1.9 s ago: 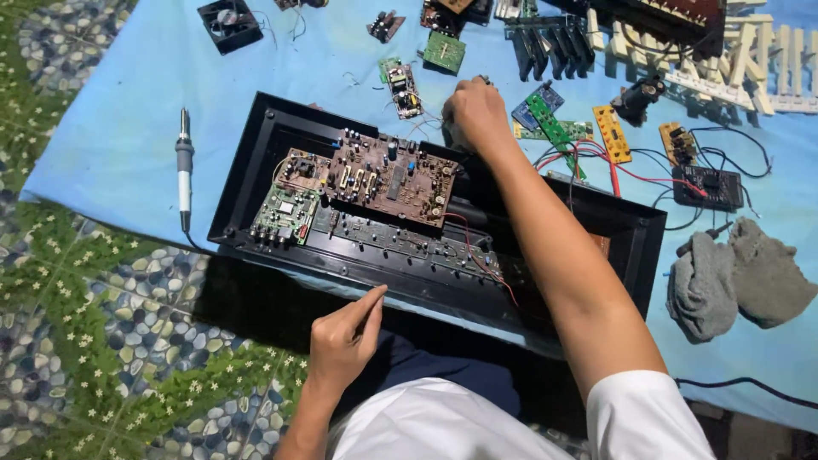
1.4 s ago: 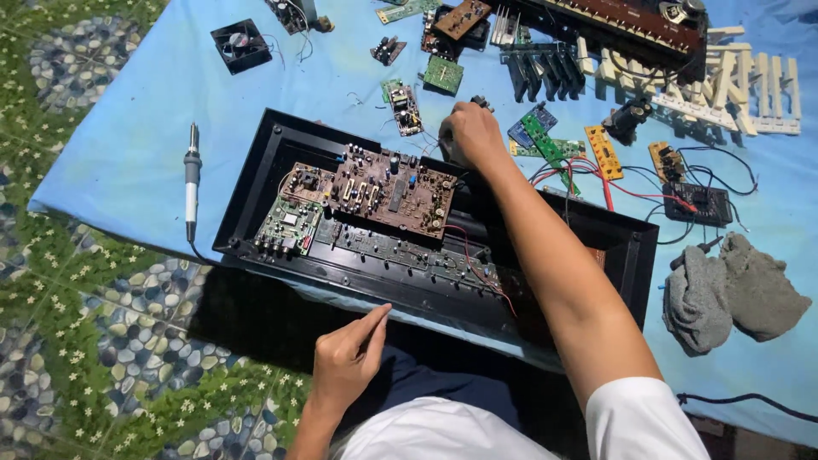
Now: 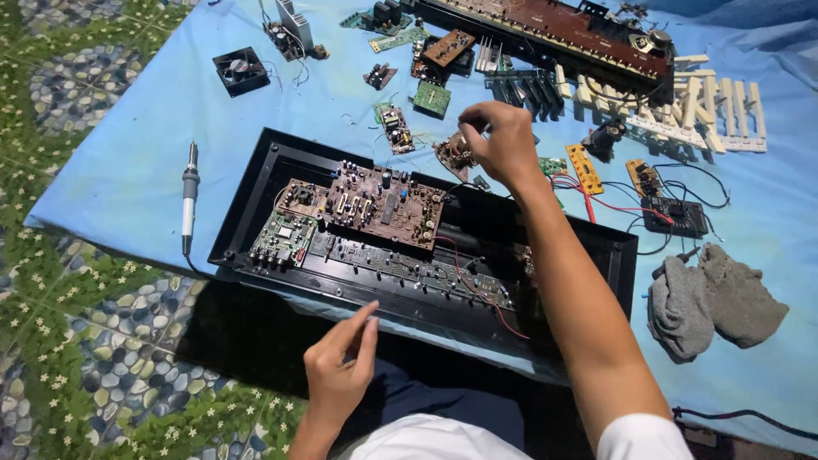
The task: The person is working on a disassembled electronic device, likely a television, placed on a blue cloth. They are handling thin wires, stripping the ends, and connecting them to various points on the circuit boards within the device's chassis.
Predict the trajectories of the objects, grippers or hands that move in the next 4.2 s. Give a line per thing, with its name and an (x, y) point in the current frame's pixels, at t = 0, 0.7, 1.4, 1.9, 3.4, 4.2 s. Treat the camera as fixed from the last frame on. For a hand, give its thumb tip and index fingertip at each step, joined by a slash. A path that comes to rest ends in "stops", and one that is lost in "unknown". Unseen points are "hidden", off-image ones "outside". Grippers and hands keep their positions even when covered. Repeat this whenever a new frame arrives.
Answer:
short thin white wire: hidden (503, 332) (530, 370) (527, 377) (500, 395) (487, 401)
left hand: (374, 326)/(374, 304) (475, 358)/(468, 329) (487, 386)/(495, 366) (487, 394)/(501, 380) (462, 405)/(474, 388) (466, 414)/(472, 404)
right hand: (467, 127)/(461, 120) (510, 341)/(514, 332) (540, 379)/(547, 370) (534, 385)/(542, 376) (520, 400)/(525, 390) (496, 408)/(499, 399)

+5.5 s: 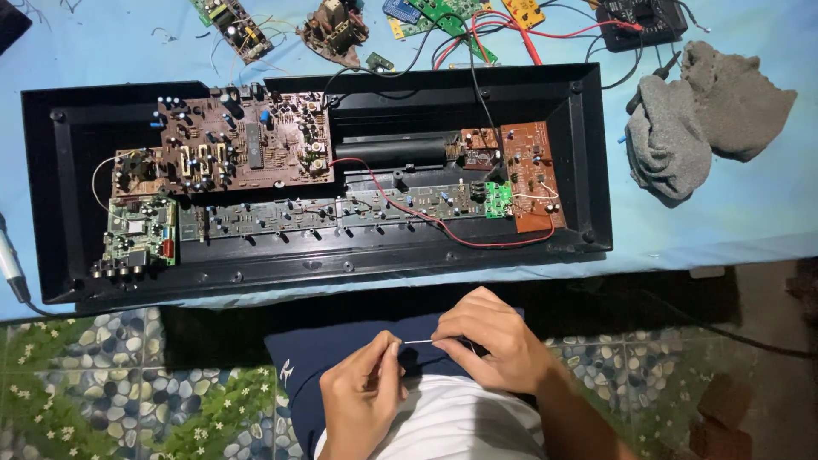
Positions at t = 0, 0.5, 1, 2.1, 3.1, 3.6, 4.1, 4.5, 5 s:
short thin white wire: (428, 341) (517, 274) (509, 261) (508, 250) (469, 281) (435, 307) (435, 310) (436, 301) (430, 326)
left hand: (396, 351)/(402, 343) (324, 344)/(322, 327) (397, 331)/(383, 297) (456, 312)/(457, 289) (433, 301)/(440, 285) (417, 313)/(423, 309) (393, 316)/(409, 311) (368, 314)/(392, 303) (413, 345)/(408, 330)
right hand: (439, 346)/(438, 339) (518, 283)/(523, 275) (514, 271)/(520, 260) (520, 257)/(521, 251) (482, 283)/(486, 278) (446, 318)/(442, 305) (459, 314)/(458, 303) (468, 304)/(468, 293) (454, 325)/(447, 318)

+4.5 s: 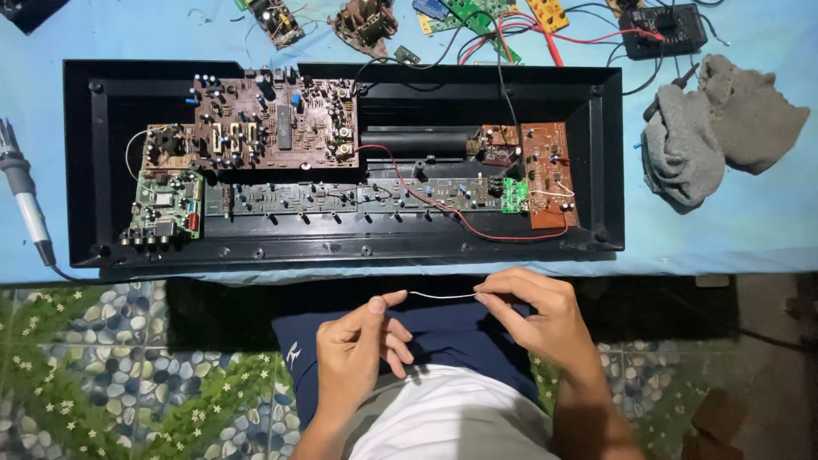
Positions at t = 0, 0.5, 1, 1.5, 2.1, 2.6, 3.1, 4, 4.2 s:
short thin white wire: (450, 296) (443, 321) (444, 321) (445, 323) (443, 323) (433, 328) (432, 329) (426, 310) (421, 313)
left hand: (383, 305)/(405, 297) (425, 339)/(420, 324) (420, 334)/(431, 336) (416, 332)/(432, 343) (399, 327)/(415, 332) (415, 333)/(430, 341) (417, 337)/(430, 341) (384, 329)/(396, 322) (394, 334)/(394, 308)
right hand: (482, 301)/(482, 290) (467, 321)/(461, 313) (465, 323)/(463, 315) (469, 324)/(465, 314) (492, 341)/(497, 334) (446, 335)/(442, 324) (446, 333)/(441, 323) (457, 315)/(451, 303) (449, 319)/(443, 308)

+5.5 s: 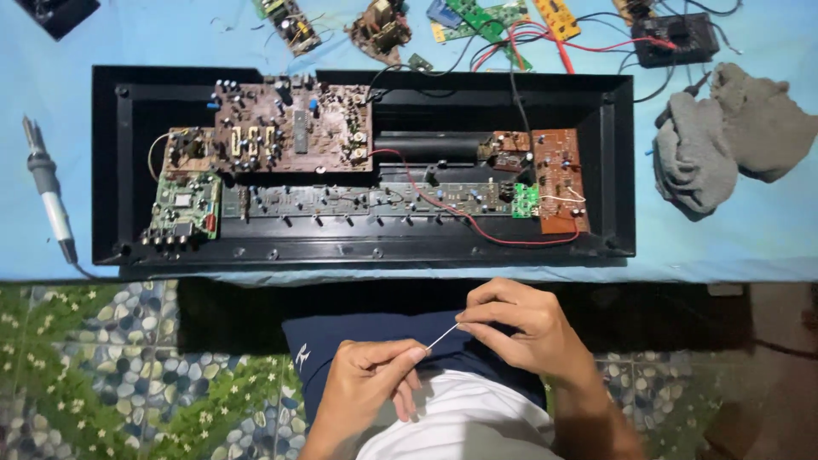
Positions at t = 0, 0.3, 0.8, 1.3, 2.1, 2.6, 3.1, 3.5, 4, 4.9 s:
short thin white wire: (442, 336) (445, 336) (445, 327) (567, 191) (547, 152) (549, 158) (544, 154) (539, 153) stops
left hand: (417, 354)/(428, 363) (416, 354)/(430, 366) (404, 349)/(416, 354) (403, 347)/(405, 341) (319, 324)/(310, 337) (295, 328)/(292, 340) (296, 328)/(291, 339) (342, 307)/(344, 290) (462, 197)/(460, 170) (490, 162)/(485, 155)
right hand: (467, 329)/(463, 321) (470, 329)/(466, 319) (479, 322)/(477, 312) (584, 210)/(592, 199) (568, 164)/(573, 152) (567, 168)/(572, 157) (563, 165)/(569, 155) (558, 165)/(564, 156) stops

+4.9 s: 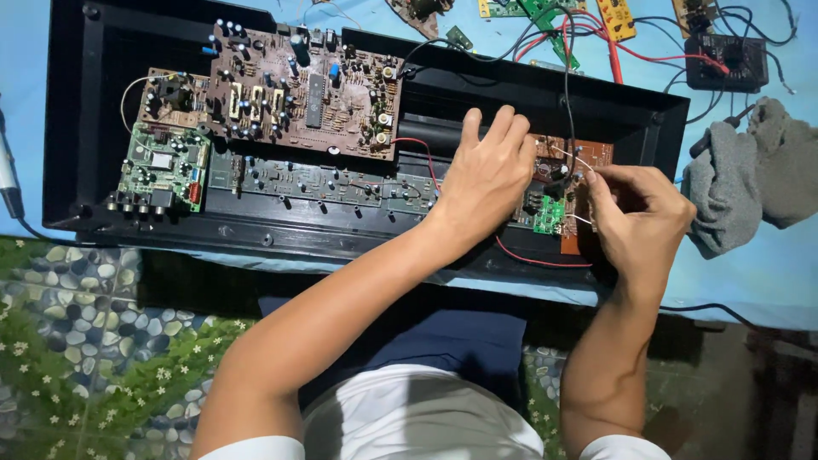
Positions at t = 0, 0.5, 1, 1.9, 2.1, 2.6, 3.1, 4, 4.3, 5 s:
short thin white wire: (575, 157) (573, 159) (572, 157) (570, 163) (569, 162) (567, 159) (562, 153) (558, 146) (553, 144) (558, 139)
left hand: (523, 157)/(519, 147) (518, 158)/(517, 147) (524, 162)/(524, 149) (537, 144)/(529, 141) (537, 150)/(529, 145) (533, 150)/(528, 139) (531, 150)/(526, 144) (531, 160)/(526, 156) (532, 159)/(530, 154) (535, 157)/(545, 148)
right hand: (595, 179)/(604, 170) (594, 179)/(603, 171) (596, 180)/(602, 171) (590, 180)/(597, 170) (590, 180)/(599, 170) (587, 177)/(596, 168) (582, 169)/(593, 159) (571, 161)/(575, 151) (573, 163)/(575, 154) (581, 158)/(579, 146)

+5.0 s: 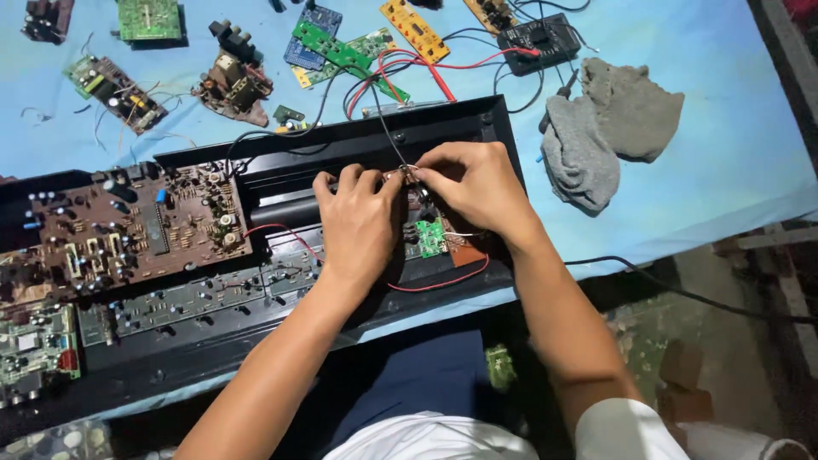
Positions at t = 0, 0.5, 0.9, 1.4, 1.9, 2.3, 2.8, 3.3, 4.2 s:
short thin white wire: (404, 167) (404, 162) (402, 166) (398, 168) (393, 168) (395, 167) (399, 164) (400, 160) (388, 172)
left hand: (396, 188)/(402, 176) (392, 191)/(399, 174) (393, 199)/(396, 183) (394, 193)/(390, 175) (381, 183)/(380, 177) (393, 193)/(393, 189) (389, 199)/(399, 191) (391, 197)/(393, 201) (395, 198)/(393, 201)

